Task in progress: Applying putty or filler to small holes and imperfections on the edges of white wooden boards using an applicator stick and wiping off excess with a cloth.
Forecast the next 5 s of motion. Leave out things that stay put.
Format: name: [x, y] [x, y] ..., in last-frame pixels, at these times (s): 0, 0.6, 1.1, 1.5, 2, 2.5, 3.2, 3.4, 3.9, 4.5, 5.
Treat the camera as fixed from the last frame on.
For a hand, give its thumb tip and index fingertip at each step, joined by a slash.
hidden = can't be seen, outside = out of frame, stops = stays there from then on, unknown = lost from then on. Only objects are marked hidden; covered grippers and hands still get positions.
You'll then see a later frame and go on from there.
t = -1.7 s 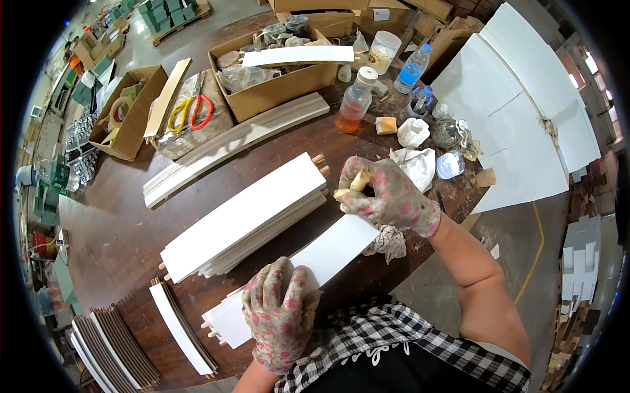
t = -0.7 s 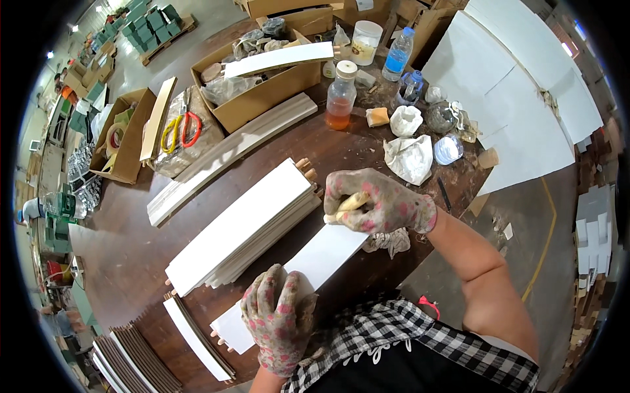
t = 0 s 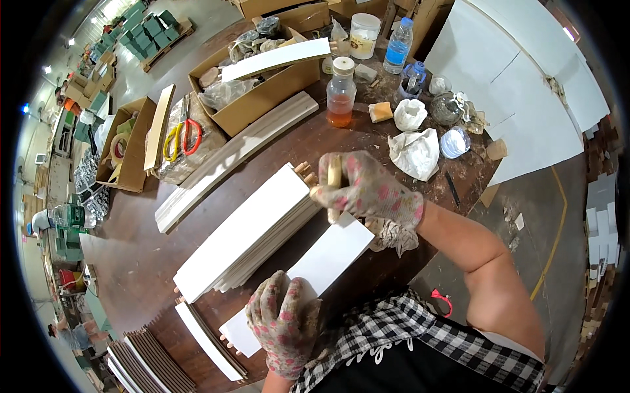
wooden applicator stick: [335, 182] [344, 185] [335, 200] [340, 190] [390, 248] [390, 245] [269, 360] [279, 355] [280, 354] [350, 280] [392, 214]
white board with dowel ends: [300, 279] [301, 279] [299, 281] [298, 279] [298, 275] [295, 274] [294, 282] [291, 287] [290, 291] [297, 277] [297, 277]
left hand: [311, 305]/[297, 281] [315, 303]/[297, 282] [315, 300]/[298, 278] [314, 297]/[299, 275] [297, 295]/[295, 271] [245, 314]/[238, 301] [254, 302]/[250, 290] [251, 300]/[251, 289] [253, 302]/[255, 290] [246, 304]/[246, 292] [238, 322]/[231, 310]
right hand: [317, 195]/[334, 193] [321, 200]/[339, 194] [319, 208]/[336, 202] [325, 198]/[339, 192] [368, 247]/[371, 237] [369, 240]/[378, 233] [265, 354]/[249, 356] [271, 351]/[257, 350] [271, 346]/[264, 342] [339, 275]/[343, 271] [413, 182]/[407, 162]

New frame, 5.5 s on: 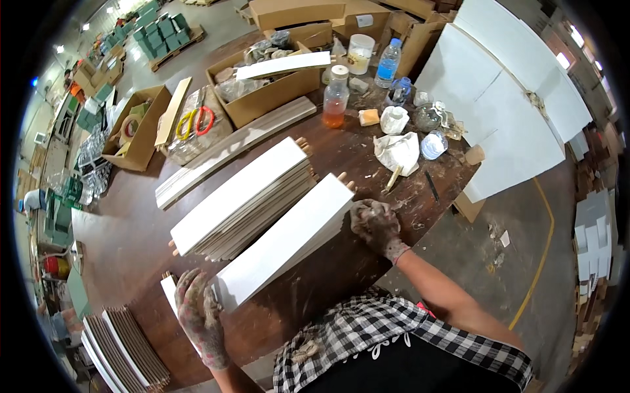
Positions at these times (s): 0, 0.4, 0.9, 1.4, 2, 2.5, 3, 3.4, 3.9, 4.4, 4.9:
wooden applicator stick: [394, 178] [394, 178] [394, 178] [394, 178] [394, 178] [394, 178] hidden hidden hidden [392, 184] [313, 163]
crumpled stained wiping cloth: [362, 218] [316, 224] [266, 274] [267, 241] [360, 153] [348, 165] [221, 258] [210, 273] [330, 170] [367, 233] [367, 233]
white board with dowel ends: [285, 239] [282, 244] [274, 252] [281, 244] [286, 241] [277, 249] [275, 255] [283, 247] [281, 249] [288, 241] [283, 248]
left hand: [209, 292]/[203, 276] [220, 284]/[222, 274] [228, 285]/[228, 270] [274, 262]/[235, 229] [287, 272]/[259, 239] [294, 263]/[269, 232] [292, 266]/[277, 238] [297, 261]/[287, 247] [296, 268]/[297, 240] [274, 272]/[275, 235] [308, 259]/[312, 234]
right hand: [361, 224]/[362, 209] [333, 219]/[329, 204] [297, 265]/[295, 256] [285, 246]/[277, 236] [358, 163]/[359, 151] [380, 163]/[375, 148] [297, 221]/[282, 207] [236, 272]/[226, 265] [362, 149]/[360, 137] [395, 186]/[388, 174] [315, 156]/[302, 157]

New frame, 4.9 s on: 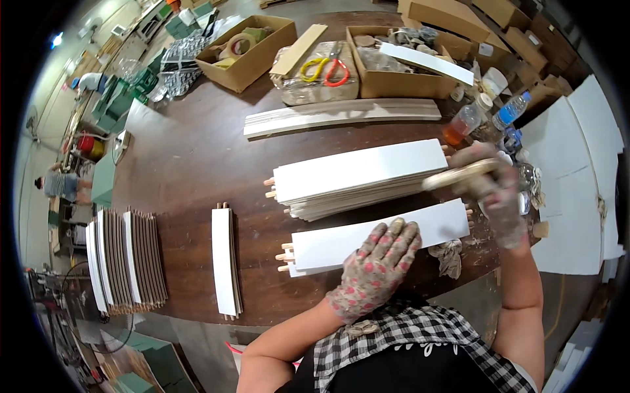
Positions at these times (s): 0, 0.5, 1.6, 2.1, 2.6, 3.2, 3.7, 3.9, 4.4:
wooden applicator stick: [460, 175] [312, 206] [462, 185] [484, 192] [433, 215] [361, 273] [365, 275] [425, 255] [485, 234]
white board with dowel ends: [384, 237] [385, 240] [373, 237] [222, 250] [220, 262] stops
white board with dowel ends: hidden hidden hidden [367, 249] [367, 249] [372, 243] [381, 239] [387, 237] [405, 240]
left hand: [399, 257]/[419, 236] [410, 267]/[419, 250] [394, 243]/[400, 213] [233, 256]/[207, 246] [288, 261]/[246, 226] [326, 274]/[314, 233] [325, 271]/[316, 237] [323, 271]/[312, 236] [319, 274]/[306, 235]
right hand: [467, 171]/[458, 166] [305, 212]/[307, 205] [496, 185]/[490, 147] [499, 196]/[501, 168] [434, 219]/[441, 202] [345, 277]/[349, 268] [350, 277]/[357, 269] [412, 253]/[423, 249] [479, 230]/[485, 226]

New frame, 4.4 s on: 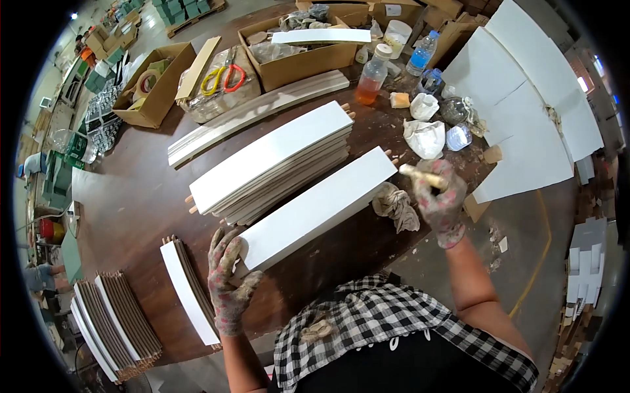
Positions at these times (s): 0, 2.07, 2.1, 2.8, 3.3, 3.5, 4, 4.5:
wooden applicator stick: [423, 176] [312, 250] [311, 252] [366, 139] [374, 134] [369, 143] [391, 128] [372, 141]
white board with dowel ends: [318, 209] [325, 199] [320, 199] [322, 197] [319, 196] [316, 197] [320, 193] [306, 209]
left hand: [268, 272]/[242, 239] [271, 267]/[246, 239] [268, 269]/[244, 240] [322, 250]/[322, 226] [321, 241]/[336, 222] [323, 241]/[337, 221] [324, 242]/[338, 220] [325, 244]/[341, 226]
right hand: [415, 174]/[420, 168] [312, 241]/[324, 234] [306, 243]/[317, 238] [352, 145]/[363, 149] [360, 147]/[371, 144] [362, 154]/[368, 150] [379, 142]/[385, 138] [353, 150]/[365, 149]

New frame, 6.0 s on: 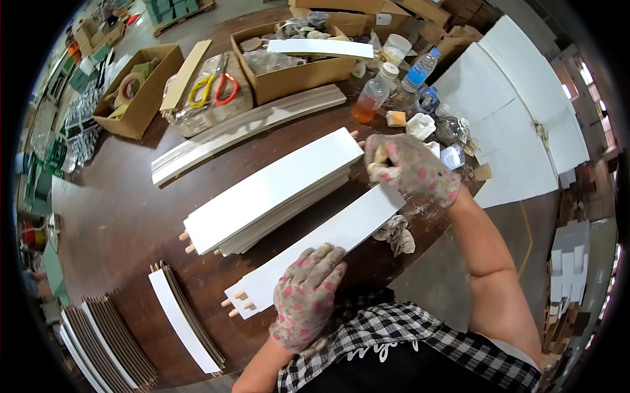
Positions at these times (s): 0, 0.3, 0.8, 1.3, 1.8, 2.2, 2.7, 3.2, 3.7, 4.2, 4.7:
wooden applicator stick: [380, 157] [383, 158] [403, 184] [423, 177] [347, 177] [432, 176] [450, 182] [347, 193] [316, 210] [378, 194] [408, 186]
crumpled stained wiping cloth: [396, 234] [396, 234] [396, 234] [410, 190] [347, 191] [426, 178] [440, 192] [338, 212] [303, 233] [411, 180] [384, 232]
white board with dowel ends: [323, 246] [324, 244] [332, 234] [313, 237] [306, 249] [334, 229] [205, 334] [291, 258] [303, 251] [306, 251] [309, 238]
left hand: [328, 278]/[343, 266] [327, 278]/[338, 270] [322, 276]/[331, 269] [273, 301]/[207, 266] [271, 296]/[212, 263] [337, 275]/[303, 216] [248, 340]/[151, 240] [283, 284]/[277, 267] [263, 299]/[203, 269] [269, 295]/[211, 262] [265, 299]/[209, 261]
right hand: [367, 174]/[369, 167] [373, 172]/[377, 167] [397, 194]/[395, 186] [398, 199]/[408, 177] [341, 194]/[341, 187] [420, 174]/[423, 159] [438, 180]/[443, 163] [335, 207]/[332, 187] [299, 238]/[293, 211] [411, 170]/[416, 151] [405, 189]/[406, 176]

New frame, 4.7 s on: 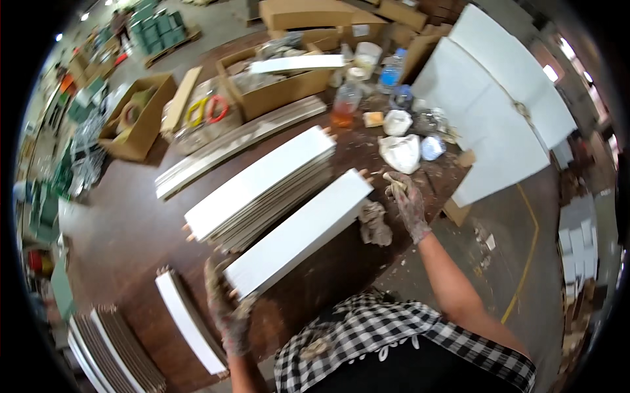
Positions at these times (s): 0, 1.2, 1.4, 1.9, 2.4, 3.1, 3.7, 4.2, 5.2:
wooden applicator stick: [396, 183] [438, 149] [444, 142] [422, 148] [421, 154] [439, 153] [263, 288] [270, 293] [292, 279]
white board with dowel ends: [298, 233] [266, 250] [265, 250] [269, 246] [280, 241] [296, 235] [296, 237] [291, 240] [291, 241]
left hand: [258, 291]/[208, 258] [233, 301]/[191, 272] [233, 303]/[191, 272] [234, 303]/[191, 272] [239, 299]/[198, 270] [259, 290]/[217, 258] [267, 280]/[232, 253] [271, 282]/[244, 255] [273, 287]/[242, 257]
right hand: [393, 186]/[393, 174] [434, 145]/[438, 147] [440, 139]/[442, 141] [416, 144]/[417, 149] [411, 153]/[413, 153] [428, 157]/[426, 152] [254, 297]/[251, 287] [258, 298]/[257, 290] [274, 285]/[278, 279]

